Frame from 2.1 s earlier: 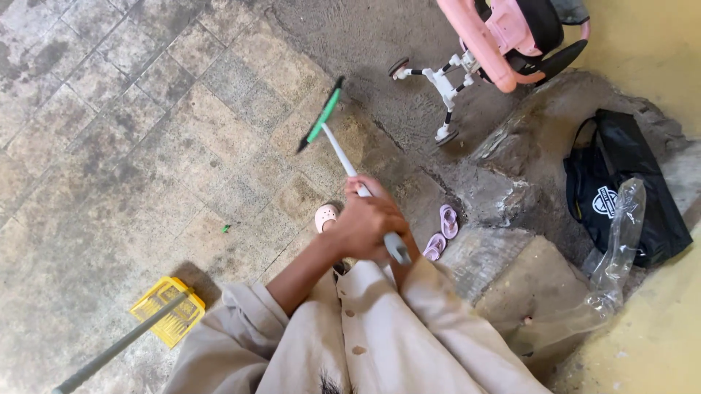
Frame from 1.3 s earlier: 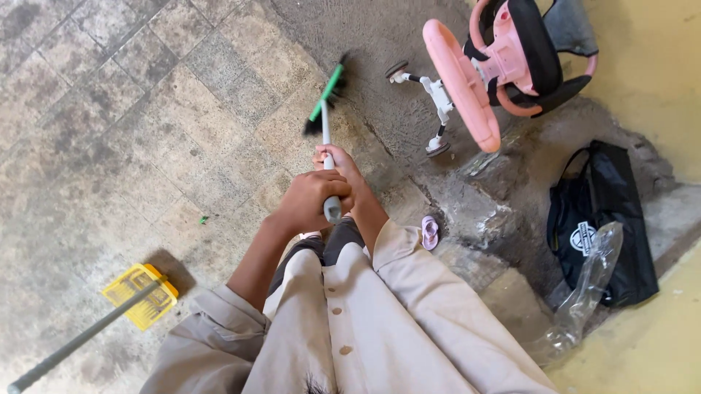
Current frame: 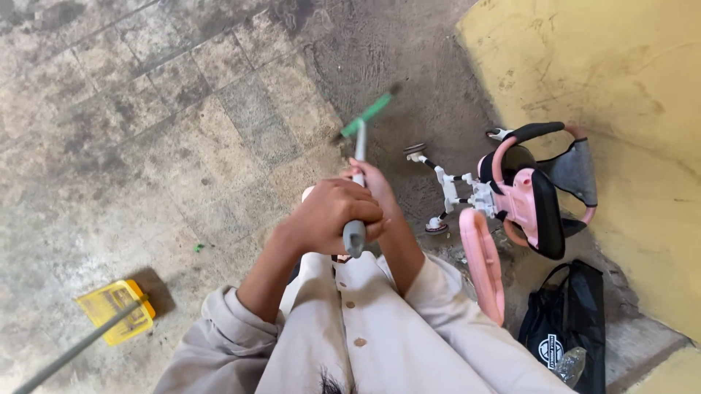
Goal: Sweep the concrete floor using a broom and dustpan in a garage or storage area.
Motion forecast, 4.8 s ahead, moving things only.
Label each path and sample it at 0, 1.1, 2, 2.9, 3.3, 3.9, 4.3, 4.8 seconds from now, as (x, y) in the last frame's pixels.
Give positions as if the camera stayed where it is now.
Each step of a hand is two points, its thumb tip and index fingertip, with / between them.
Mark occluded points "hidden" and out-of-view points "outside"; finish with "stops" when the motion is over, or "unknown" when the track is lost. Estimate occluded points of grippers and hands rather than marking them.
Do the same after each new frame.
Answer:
green broom with white handle: (360, 153) (445, 76) outside outside (141, 115) (93, 292) (35, 327) (3, 333)
left hand: (381, 225)/(366, 228) (435, 55)/(424, 69) (492, 18)/(485, 13) (375, 20)/(365, 23) (170, 86)/(164, 102) (50, 364)/(34, 372) (25, 385)/(25, 392) (33, 375)/outside
right hand: (350, 158)/(353, 170) (412, 86)/(411, 95) outside (314, 6)/(329, 14) (177, 113)/(188, 117) (76, 291)/(74, 286) (17, 332)/(14, 330) outside

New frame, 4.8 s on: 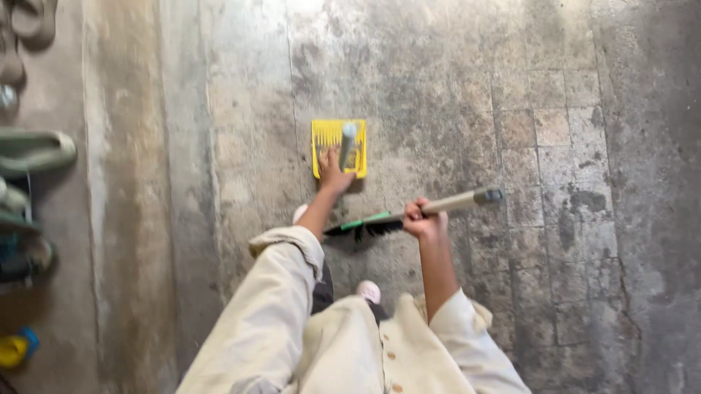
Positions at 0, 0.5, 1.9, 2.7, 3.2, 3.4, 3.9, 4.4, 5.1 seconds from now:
green broom with white handle: (416, 213) (382, 196) (254, 330) (196, 325) (168, 278) (237, 260) (367, 256) (165, 152) (331, 147)
yellow long-handled dustpan: (338, 149) (338, 156) (214, 265) (203, 280) (219, 268) stops
left hand: (356, 173)/(337, 145) (357, 166)/(349, 145) (164, 335)/(163, 322) (156, 323)/(144, 298) (196, 377)/(206, 357) (261, 368)/(272, 337) (352, 317)/(335, 320) (227, 231)/(219, 232) (288, 154)/(283, 167)
right hand: (425, 201)/(426, 206) (394, 184)/(394, 188) (263, 314)/(266, 326) (197, 325)/(194, 329) (195, 268)/(189, 273) (256, 259)/(259, 265) (365, 256)/(369, 264) (209, 156)/(211, 167) (344, 166)/(345, 172)

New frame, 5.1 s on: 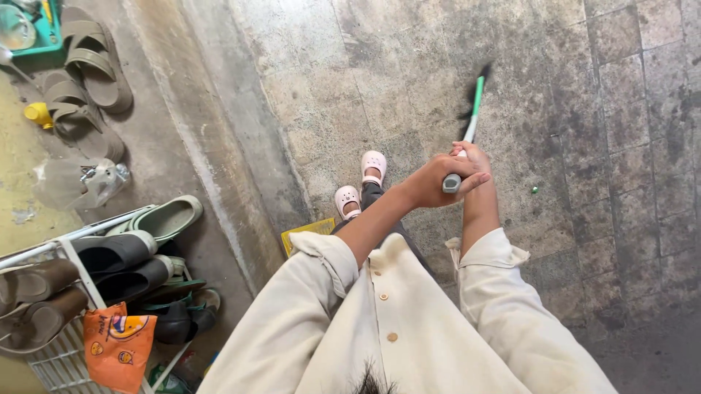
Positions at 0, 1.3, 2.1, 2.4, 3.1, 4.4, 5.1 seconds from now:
green broom with white handle: (469, 137) (495, 23) outside outside outside outside outside
left hand: (483, 182)/(466, 190) (508, 27)/(482, 49) outside outside outside outside outside
right hand: (455, 140)/(458, 147) (471, 59)/(474, 69) outside outside outside outside outside

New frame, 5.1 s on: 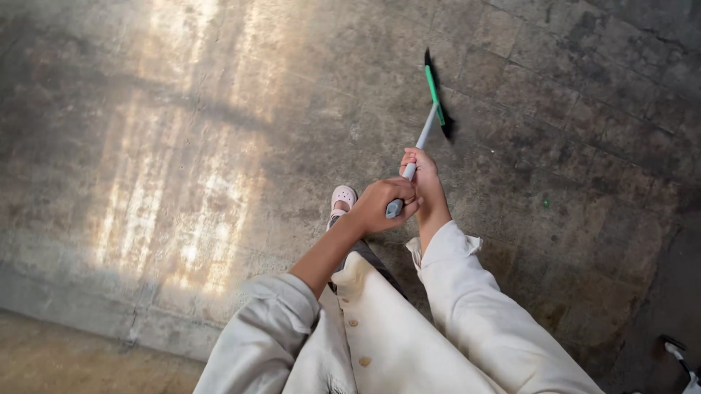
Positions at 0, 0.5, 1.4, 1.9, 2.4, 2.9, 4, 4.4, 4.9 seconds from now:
green broom with white handle: (419, 146) (380, 131) (553, 125) (514, 126) (607, 47) (529, 65) (567, 221) (637, 138) (670, 187)
left hand: (417, 206)/(402, 209) (472, 182)/(472, 183) (561, 121)/(540, 112) (573, 93)/(551, 93) (641, 58)/(623, 49) (596, 33)/(581, 35) (642, 206)/(626, 201) (657, 202)/(655, 194) outside
right hand: (406, 148)/(415, 156) (425, 139)/(390, 139) (510, 139)/(509, 142) (491, 128)/(481, 124) (556, 71)/(554, 82) (491, 78)/(487, 73) (512, 204)/(515, 204) (580, 137)/(578, 138) (608, 176)/(610, 177)

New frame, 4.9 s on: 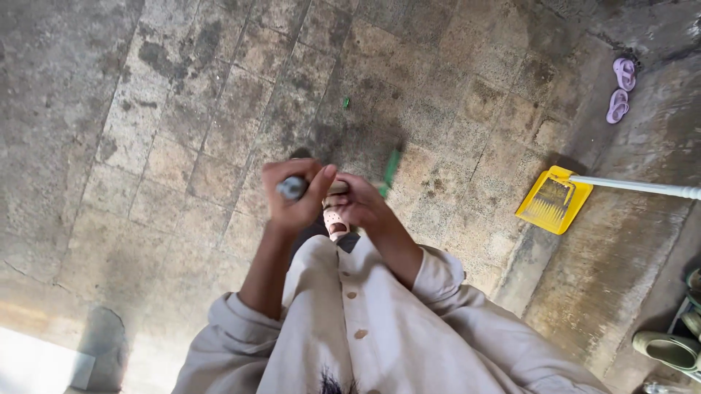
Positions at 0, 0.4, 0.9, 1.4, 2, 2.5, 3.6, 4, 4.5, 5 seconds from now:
green broom with white handle: (345, 187) (360, 125) (261, 41) (372, 112) outside (412, 52) (235, 55) (217, 178) (169, 87) (137, 235)
left hand: (334, 172)/(321, 192) (340, 116)/(332, 125) (304, 77)/(294, 80) (350, 82)/(342, 95) (365, 9)/(364, 13) outside/(389, 10) outside (238, 93)/(244, 105) (179, 81)/(189, 93) (151, 157)/(154, 158)
right hand: (333, 174)/(334, 179) (344, 130)/(337, 131) (276, 66)/(281, 68) (370, 117)/(366, 117) (308, 31)/(316, 32) (398, 75)/(398, 77) (255, 81)/(267, 70) (237, 183)/(242, 183) (204, 95)/(208, 92) (170, 220)/(177, 223)

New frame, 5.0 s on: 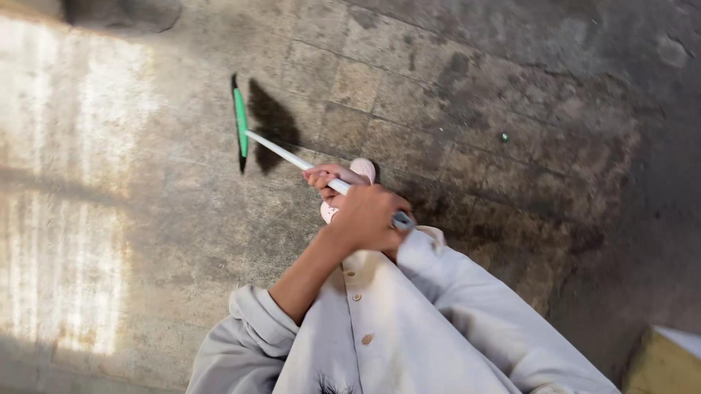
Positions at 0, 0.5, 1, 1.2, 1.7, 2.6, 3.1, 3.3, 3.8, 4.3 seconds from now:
green broom with white handle: (299, 163) (358, 65) (297, 44) (223, 56) outside outside outside outside outside outside
left hand: (404, 225)/(401, 221) (388, 97)/(383, 100) (377, 77)/(373, 79) (337, 62)/(334, 61) outside outside outside outside outside outside
right hand: (311, 168)/(308, 174) (349, 85)/(353, 91) (305, 67)/(315, 72) (242, 70)/(242, 76) (239, 9)/(242, 13) outside outside outside outside outside

